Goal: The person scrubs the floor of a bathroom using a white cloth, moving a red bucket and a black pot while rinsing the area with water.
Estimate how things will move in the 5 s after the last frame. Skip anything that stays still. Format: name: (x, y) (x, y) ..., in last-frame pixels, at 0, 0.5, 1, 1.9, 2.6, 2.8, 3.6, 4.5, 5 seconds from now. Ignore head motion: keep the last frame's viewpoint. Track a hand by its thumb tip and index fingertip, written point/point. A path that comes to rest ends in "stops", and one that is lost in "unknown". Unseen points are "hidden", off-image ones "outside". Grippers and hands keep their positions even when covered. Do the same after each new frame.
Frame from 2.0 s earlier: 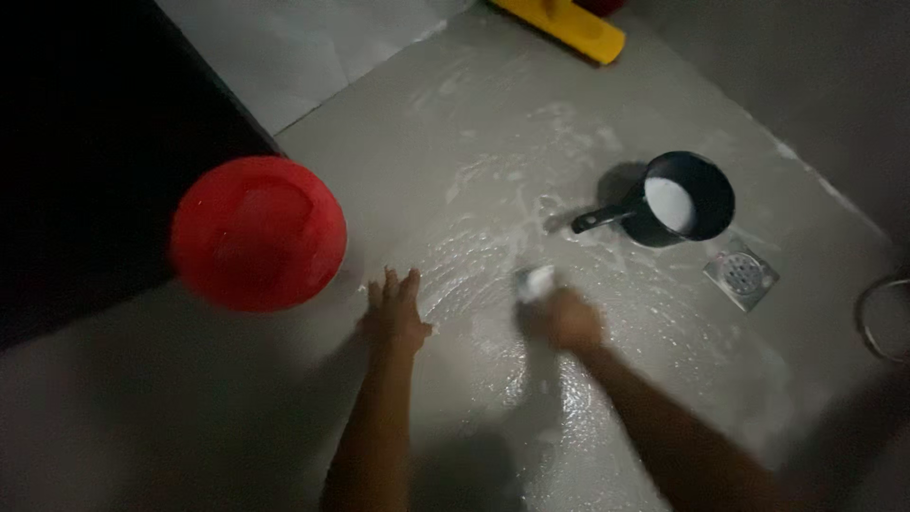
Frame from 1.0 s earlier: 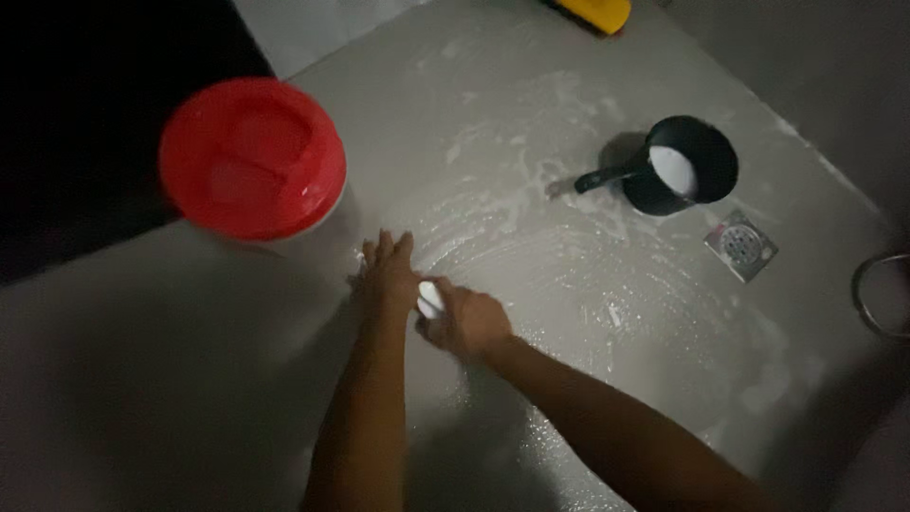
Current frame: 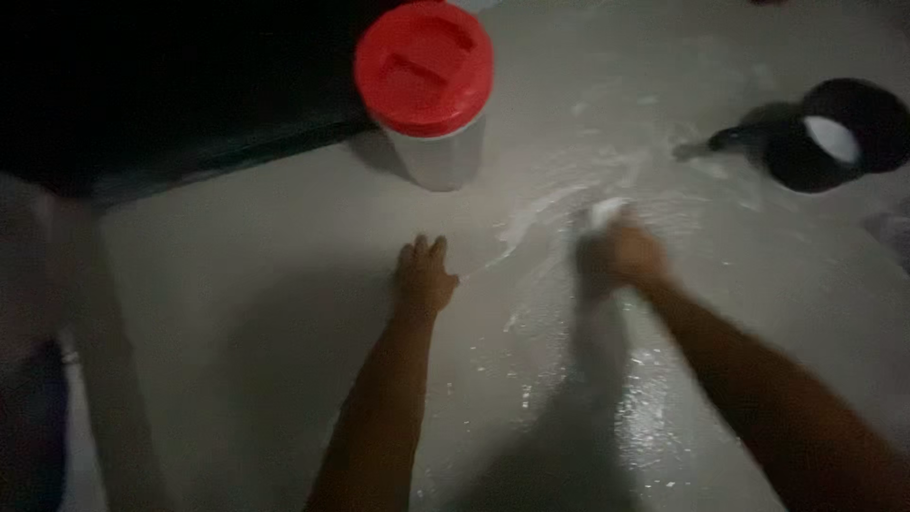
white scrub brush: (607, 216) (419, 270) (610, 177) (349, 226) (303, 281) (366, 224) (488, 186) (380, 262) (543, 233)
left hand: (454, 281)/(437, 236) (414, 295)/(398, 261) (382, 299)/(370, 262) (334, 311)/(269, 278) (322, 337)/(259, 306) (319, 339)/(260, 305) (318, 338)/(270, 299) (318, 327)/(266, 288) (312, 336)/(269, 302)
right hand: (579, 242)/(606, 231) (418, 295)/(440, 267) (588, 190)/(624, 185) (352, 250)/(368, 233) (314, 298)/(330, 270) (362, 245)/(383, 225) (466, 197)/(503, 189) (374, 284)/(400, 263) (537, 262)/(566, 238)

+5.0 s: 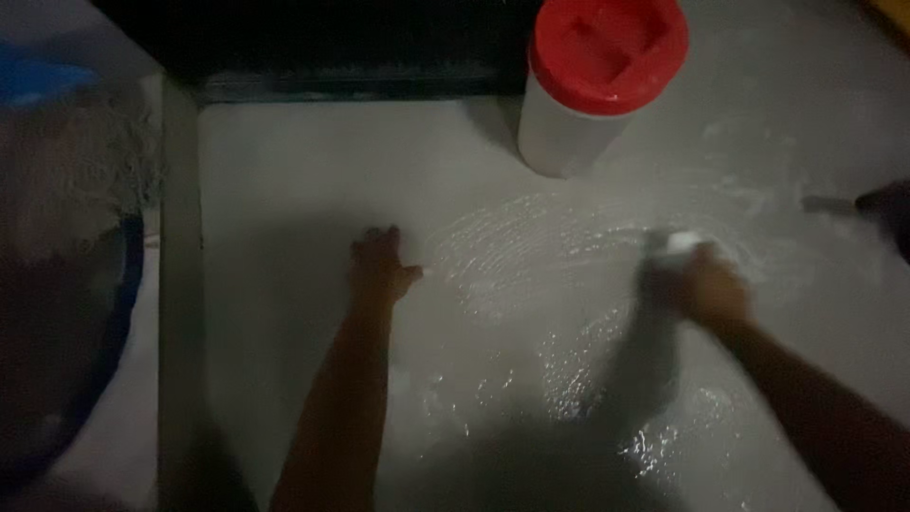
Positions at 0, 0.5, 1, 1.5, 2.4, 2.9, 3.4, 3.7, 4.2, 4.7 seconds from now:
white scrub brush: (678, 249) (432, 290) (728, 239) (428, 338) (500, 317) (825, 301) (438, 334) (459, 255) (395, 249) (480, 238)
left hand: (419, 273)/(387, 227) (409, 266)/(389, 236) (415, 259)/(386, 219) (424, 278)/(399, 240) (473, 282)/(452, 227) (536, 273)/(519, 216) (402, 295)/(388, 255) (368, 295)/(340, 256) (377, 264)/(348, 226) (377, 261)/(351, 223)
right hand: (663, 276)/(700, 261) (431, 316)/(446, 294) (709, 252)/(741, 257) (441, 344)/(458, 319) (500, 339)/(500, 309) (789, 297)/(840, 315) (431, 353)/(434, 323) (452, 282)/(476, 264) (389, 265)/(407, 233) (469, 258)/(491, 233)

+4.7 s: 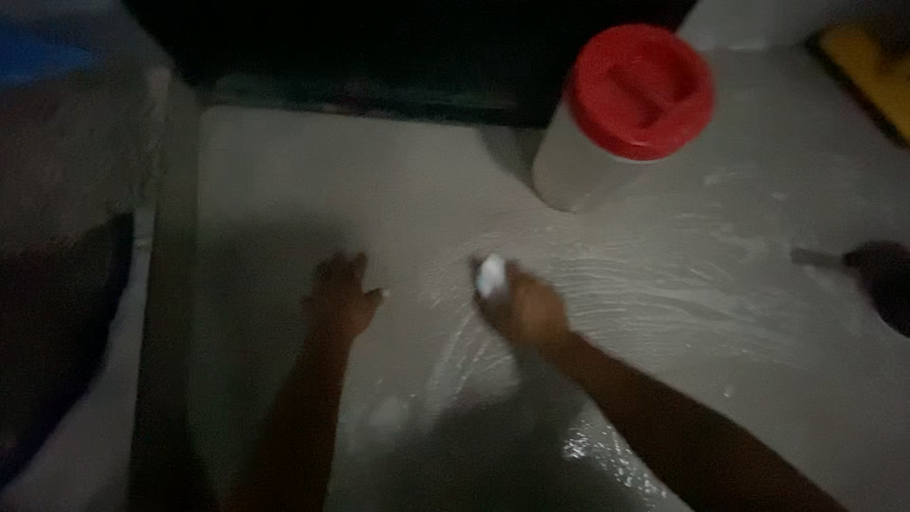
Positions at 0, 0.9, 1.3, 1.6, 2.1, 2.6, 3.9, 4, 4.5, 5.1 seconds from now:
white scrub brush: (492, 277) (904, 257) outside outside (812, 360) (773, 299) (421, 294) (394, 294) (416, 298) (323, 310)
black pot with handle: (887, 287) (887, 287) (887, 287) (887, 287) (835, 359) (786, 319) (695, 282) stops
left hand: (383, 294)/(358, 254) (752, 244)/(732, 179) (844, 298)/(855, 244) (877, 317)/(873, 267) (868, 349)/(833, 312) (819, 326)/(768, 329) (451, 285)/(441, 292) (425, 295)/(413, 299) (432, 299)/(401, 286) (345, 309)/(317, 284)
right hand: (480, 298)/(502, 273) (880, 271)/outside outside outside (792, 350)/(805, 355) (765, 323)/(784, 315) (407, 328)/(425, 296) (398, 344)/(409, 316) (444, 318)/(441, 326) (472, 328)/(494, 278)

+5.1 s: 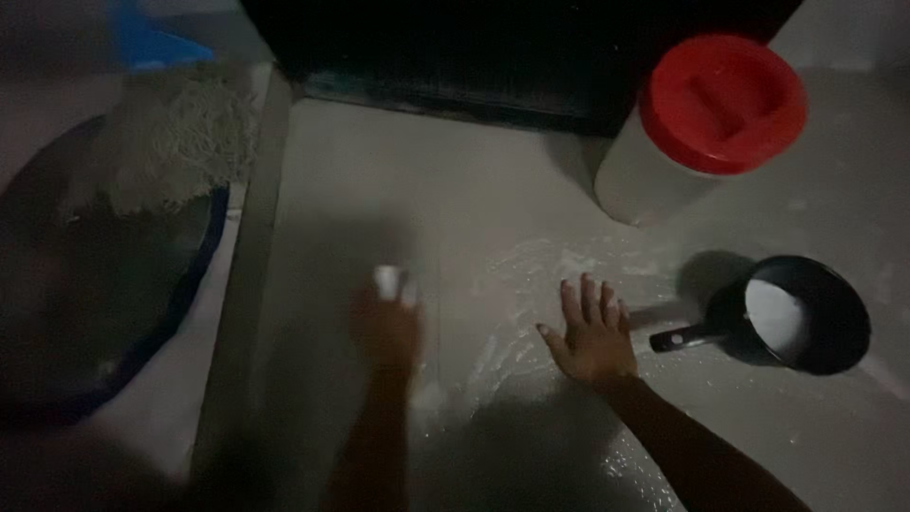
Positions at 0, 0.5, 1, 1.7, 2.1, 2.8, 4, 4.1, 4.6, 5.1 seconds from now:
white scrub brush: (394, 286) (435, 290) (483, 276) (414, 260) (356, 250) (382, 250) (388, 228) (472, 228) (426, 192) (519, 216)
left hand: (414, 288)/(390, 260) (434, 299)/(418, 289) (492, 301)/(484, 270) (424, 267)/(412, 249) (370, 264)/(355, 258) (392, 263)/(380, 248) (394, 240)/(381, 225) (486, 247)/(478, 228) (463, 207)/(451, 184) (543, 249)/(527, 231)
right hand: (540, 325)/(568, 277) (534, 319)/(555, 273) (516, 312)/(540, 265) (523, 311)/(545, 264) (517, 309)/(541, 261) (510, 315)/(538, 262) (520, 290)/(546, 245) (525, 289)/(554, 245) (548, 294)/(589, 254) (546, 307)/(590, 264)

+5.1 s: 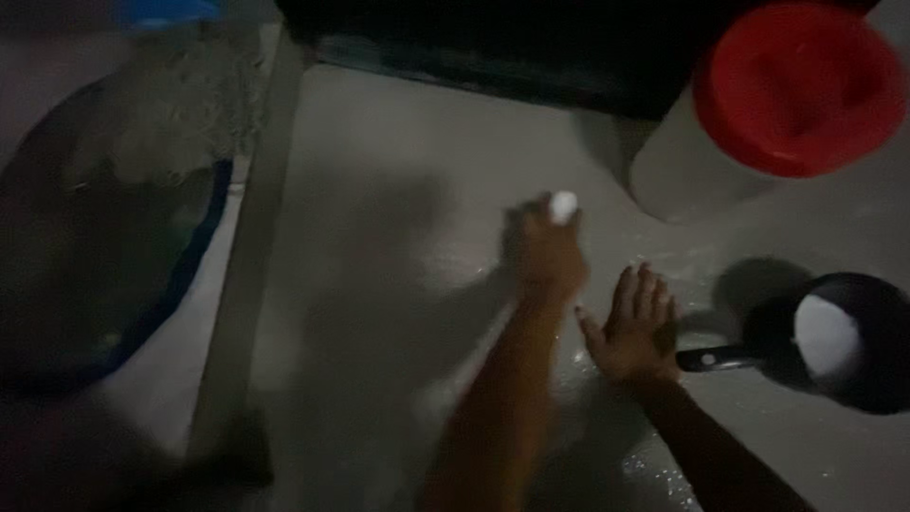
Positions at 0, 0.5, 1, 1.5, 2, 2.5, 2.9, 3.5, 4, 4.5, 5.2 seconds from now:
white scrub brush: (562, 210) (314, 220) (519, 256) (314, 261) (503, 299) (332, 317) (522, 345) (262, 296) (273, 211) (278, 323) (305, 290)
left hand: (585, 249)/(569, 228) (343, 226)/(326, 224) (527, 279)/(512, 263) (354, 275)/(331, 261) (521, 326)/(499, 300) (360, 318)/(338, 315) (533, 371)/(520, 341) (294, 302)/(270, 284) (306, 223)/(284, 206) (312, 334)/(291, 315) (320, 314)/(298, 292)
right hand: (583, 313)/(636, 270) (575, 319)/(619, 273) (566, 333)/(610, 278) (556, 338)/(597, 282) (542, 366)/(573, 302) (547, 371)/(574, 309) (565, 367)/(576, 313) (478, 331)/(499, 281) (478, 304)/(498, 243) (451, 379)/(468, 309) (462, 370)/(479, 310)

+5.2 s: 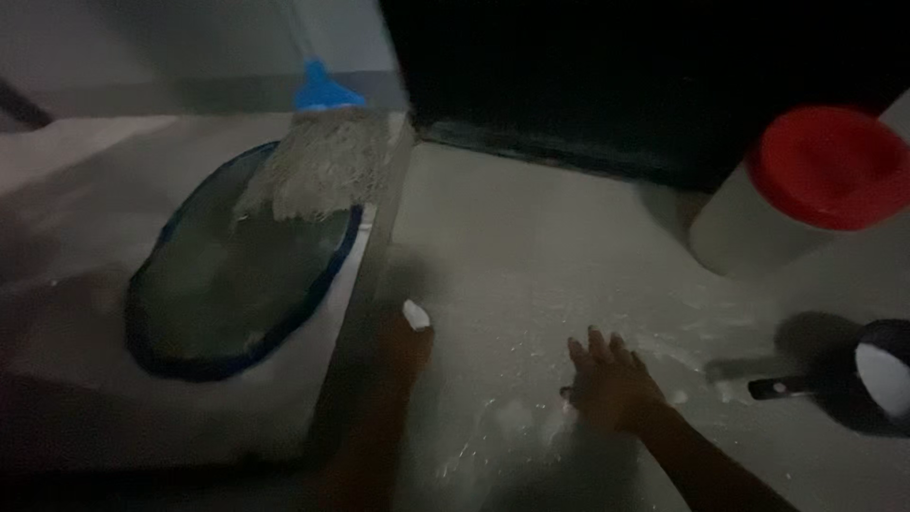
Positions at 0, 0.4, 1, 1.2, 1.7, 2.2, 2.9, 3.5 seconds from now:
white scrub brush: (415, 316) (473, 278) (531, 232) (547, 256) (732, 299) outside outside (737, 306)
black pot with handle: (874, 380) (874, 380) (874, 380) (874, 380) (874, 380) (874, 380) outside outside
left hand: (427, 337)/(409, 317) (500, 299)/(479, 275) (549, 240)/(537, 216) (557, 265)/(543, 232) (746, 325)/(710, 265) outside/(906, 356) (779, 410)/(754, 361) (571, 284)/(542, 230)
right hand: (560, 391)/(573, 342) (610, 380)/(623, 334) (632, 327)/(665, 281) (629, 322)/(658, 289) (729, 290)/(719, 311) outside (891, 379)/outside (728, 308)/(766, 280)

